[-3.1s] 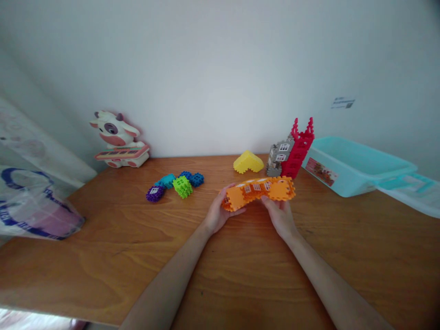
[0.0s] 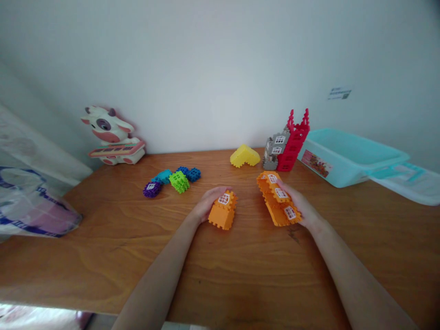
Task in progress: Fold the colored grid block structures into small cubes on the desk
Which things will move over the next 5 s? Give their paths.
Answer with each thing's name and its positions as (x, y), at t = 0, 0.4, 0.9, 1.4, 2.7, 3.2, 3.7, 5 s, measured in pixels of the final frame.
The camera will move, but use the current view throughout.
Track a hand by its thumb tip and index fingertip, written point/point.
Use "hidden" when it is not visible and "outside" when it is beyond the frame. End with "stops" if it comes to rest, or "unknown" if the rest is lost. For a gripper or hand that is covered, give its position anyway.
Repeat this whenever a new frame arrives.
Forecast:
orange grid block structure: (278, 198) (270, 198) (253, 216) (239, 208) (271, 191) (261, 202) (261, 194) (261, 194)
orange block box section: (223, 210) (226, 199) (224, 189) stops
orange block panels: hidden hidden hidden hidden (186, 182) (216, 189) (244, 213) (242, 215)
left hand: (225, 188)/(230, 188) (218, 179)/(223, 184) (218, 185)/(215, 180) (231, 205)/(226, 188) (177, 177)/(188, 171) (207, 179)/(219, 177) (238, 203)/(244, 199) (232, 217)/(237, 194)
right hand: (276, 181)/(268, 183) (266, 187)/(263, 187) (251, 205)/(243, 196) (246, 213)/(242, 190) (276, 181)/(269, 178) (261, 186)/(262, 184) (244, 212)/(241, 192) (244, 208)/(234, 198)

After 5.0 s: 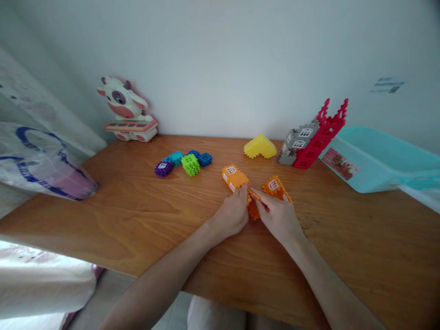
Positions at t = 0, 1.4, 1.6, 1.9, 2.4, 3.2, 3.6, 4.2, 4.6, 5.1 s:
orange block panels: (253, 205) (248, 208) (251, 203) (251, 197) (260, 195) (282, 183) (255, 207) (256, 216) (252, 211) (252, 207)
left hand: (242, 206)/(250, 184) (243, 198)/(241, 210) (241, 185)/(237, 197) (251, 186)/(252, 192) (258, 203)/(256, 199) (251, 190)/(253, 189) (255, 190)/(261, 199) (266, 211)/(271, 215) (253, 185)/(260, 198) (258, 189)/(262, 199)
right hand: (256, 199)/(247, 188) (257, 201)/(245, 191) (262, 194)/(254, 184) (260, 191)/(254, 185) (269, 182)/(265, 184) (288, 175)/(280, 185) (254, 194)/(254, 187) (303, 172)/(294, 180) (253, 197)/(246, 195) (240, 214)/(244, 196)

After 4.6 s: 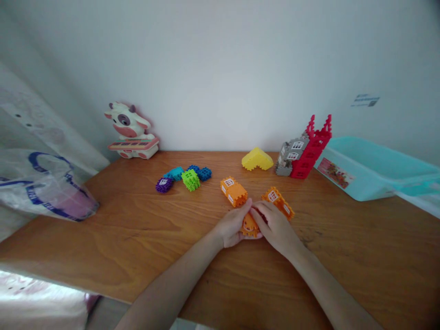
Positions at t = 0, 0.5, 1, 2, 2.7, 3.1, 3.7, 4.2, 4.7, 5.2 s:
orange grid block structure: (278, 202) (278, 202) (278, 202) (278, 202) (278, 202) (278, 202) (275, 204) (264, 194) (265, 195) (266, 198)
orange block panels: (252, 225) (251, 221) (252, 217) (255, 222) (256, 241) (252, 238) (258, 242) stops
left hand: (251, 198)/(259, 211) (256, 203)/(261, 213) (251, 199)/(263, 209) (255, 210)/(261, 214) (243, 208)/(243, 217) (248, 214)/(245, 222) (254, 214)/(251, 219) (264, 220)/(257, 198) (258, 209)/(258, 209) (250, 199)/(250, 203)
right hand: (252, 210)/(245, 209) (240, 229)/(244, 210) (245, 222)/(245, 204) (245, 235)/(244, 206) (254, 252)/(252, 238) (249, 252)/(240, 226) (278, 199)/(281, 195) (268, 195)/(276, 182) (274, 194)/(263, 195) (265, 194)/(262, 191)

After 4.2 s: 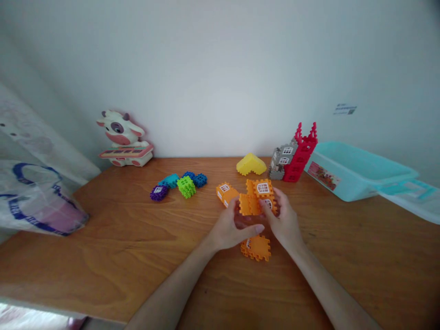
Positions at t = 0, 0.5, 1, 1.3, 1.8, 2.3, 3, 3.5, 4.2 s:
orange grid block structure: (258, 199) (259, 199) (261, 203) (259, 202) (260, 204) (289, 200) (256, 211) (236, 202) (248, 214)
left hand: (260, 224)/(252, 202) (254, 213)/(254, 213) (246, 204)/(246, 208) (242, 200)/(241, 207) (242, 200)/(243, 202) (221, 187)/(220, 187) (255, 212)/(258, 213) (237, 198)/(238, 198) (243, 201)/(243, 216)
right hand: (263, 199)/(270, 186) (268, 198)/(258, 200) (260, 198)/(258, 196) (260, 198)/(258, 198) (262, 197)/(261, 197) (277, 192)/(275, 191) (264, 204)/(265, 205) (272, 196)/(267, 206) (252, 210)/(260, 205)

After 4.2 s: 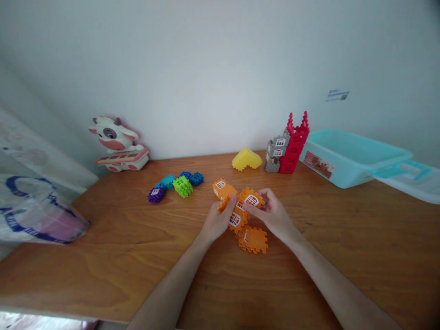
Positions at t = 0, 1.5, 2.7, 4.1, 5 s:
orange grid block structure: (241, 209) (246, 205) (252, 206) (243, 214) (244, 219)
left hand: (237, 197)/(238, 211) (240, 203)/(239, 204) (252, 218)/(250, 224) (238, 196)/(249, 200) (247, 216)/(251, 211)
right hand: (245, 205)/(255, 199) (247, 203)/(247, 199) (253, 198)/(251, 199) (235, 228)/(239, 197) (234, 232)/(233, 207)

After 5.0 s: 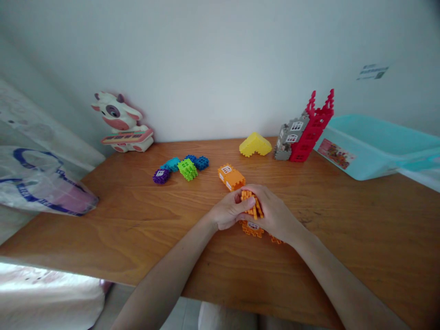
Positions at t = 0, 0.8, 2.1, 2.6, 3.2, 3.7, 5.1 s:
orange grid block structure: (251, 204) (242, 198) (230, 188) (238, 195) (249, 201) (253, 207) (238, 196)
orange block panels: (256, 230) (256, 230) (252, 218) (264, 192) (258, 206) (259, 211) (237, 204)
left hand: (256, 201)/(259, 197) (245, 182)/(248, 186) (238, 186)/(238, 180) (249, 190)/(249, 186) (257, 195)/(256, 189) (258, 201)/(262, 198) (243, 191)/(242, 185)
right hand: (240, 216)/(241, 191) (260, 220)/(259, 191) (251, 226)/(245, 209) (259, 199)/(259, 185) (244, 217)/(246, 189) (246, 218)/(243, 197) (241, 213)/(247, 192)

